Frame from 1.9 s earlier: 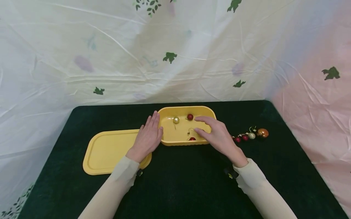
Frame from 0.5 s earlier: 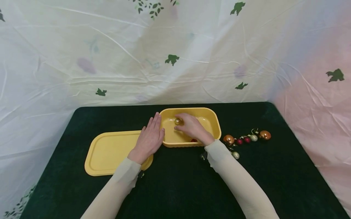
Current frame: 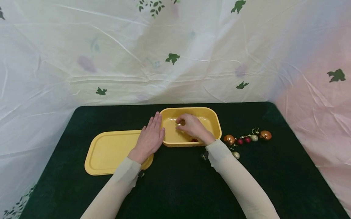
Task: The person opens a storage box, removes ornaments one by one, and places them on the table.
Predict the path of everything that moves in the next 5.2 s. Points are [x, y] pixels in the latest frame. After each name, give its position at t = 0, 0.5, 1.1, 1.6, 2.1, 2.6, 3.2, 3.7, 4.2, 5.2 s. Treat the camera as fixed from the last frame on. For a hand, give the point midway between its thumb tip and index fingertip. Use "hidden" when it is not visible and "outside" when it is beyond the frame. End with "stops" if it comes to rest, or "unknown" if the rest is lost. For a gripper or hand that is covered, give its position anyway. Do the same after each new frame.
small shiny gold ball ornament: [179, 123] [180, 125] [180, 122] [184, 121] [190, 122] [200, 123] [221, 125] [235, 132] [242, 138] [246, 151]
right hand: [177, 125] [179, 122] [179, 123] [181, 120] [188, 122] [199, 123] [220, 125] [234, 132] [241, 137] [245, 150]

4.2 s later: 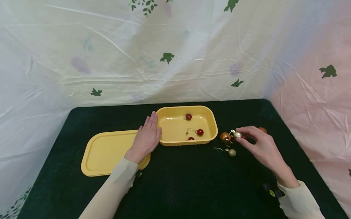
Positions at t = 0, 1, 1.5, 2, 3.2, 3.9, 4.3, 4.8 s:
small shiny gold ball ornament: [237, 135] [242, 148] [242, 149] [242, 150] hidden hidden hidden [243, 151]
right hand: [236, 135] [241, 147] [241, 148] [241, 148] [215, 129] [195, 120] [189, 118] [187, 117]

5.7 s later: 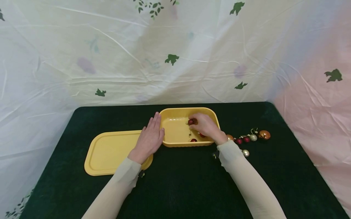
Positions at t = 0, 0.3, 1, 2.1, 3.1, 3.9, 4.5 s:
small dark red ball ornament: [191, 122] [191, 122] [198, 120] [217, 123] [235, 130] [248, 136] [255, 142]
right hand: [190, 123] [191, 122] [197, 121] [218, 123] [235, 129] [248, 136] [255, 141]

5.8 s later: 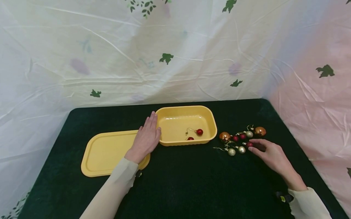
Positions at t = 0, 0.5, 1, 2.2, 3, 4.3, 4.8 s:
right hand: [250, 143] [248, 144] [248, 145] [241, 133] [208, 127] [190, 127] [192, 127]

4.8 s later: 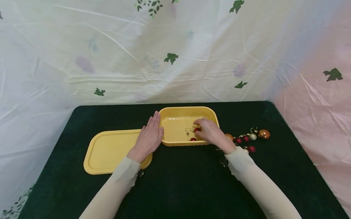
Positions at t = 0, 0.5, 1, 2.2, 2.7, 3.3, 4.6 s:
small shiny red ball ornament: [197, 130] [199, 127] [206, 127] [247, 134] [259, 138] [265, 141] [260, 147]
right hand: [195, 128] [196, 127] [205, 127] [247, 134] [259, 138] [266, 140] [260, 145]

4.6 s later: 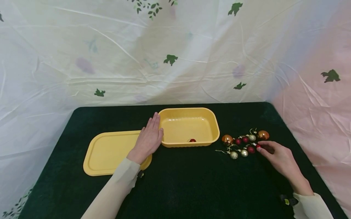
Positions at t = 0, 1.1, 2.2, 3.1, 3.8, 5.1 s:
small shiny red ball ornament: [192, 141] [192, 141] [192, 141] [192, 141] [194, 139] [209, 131]
right hand: [258, 146] [258, 147] [206, 133] [191, 135] [191, 139] [209, 131]

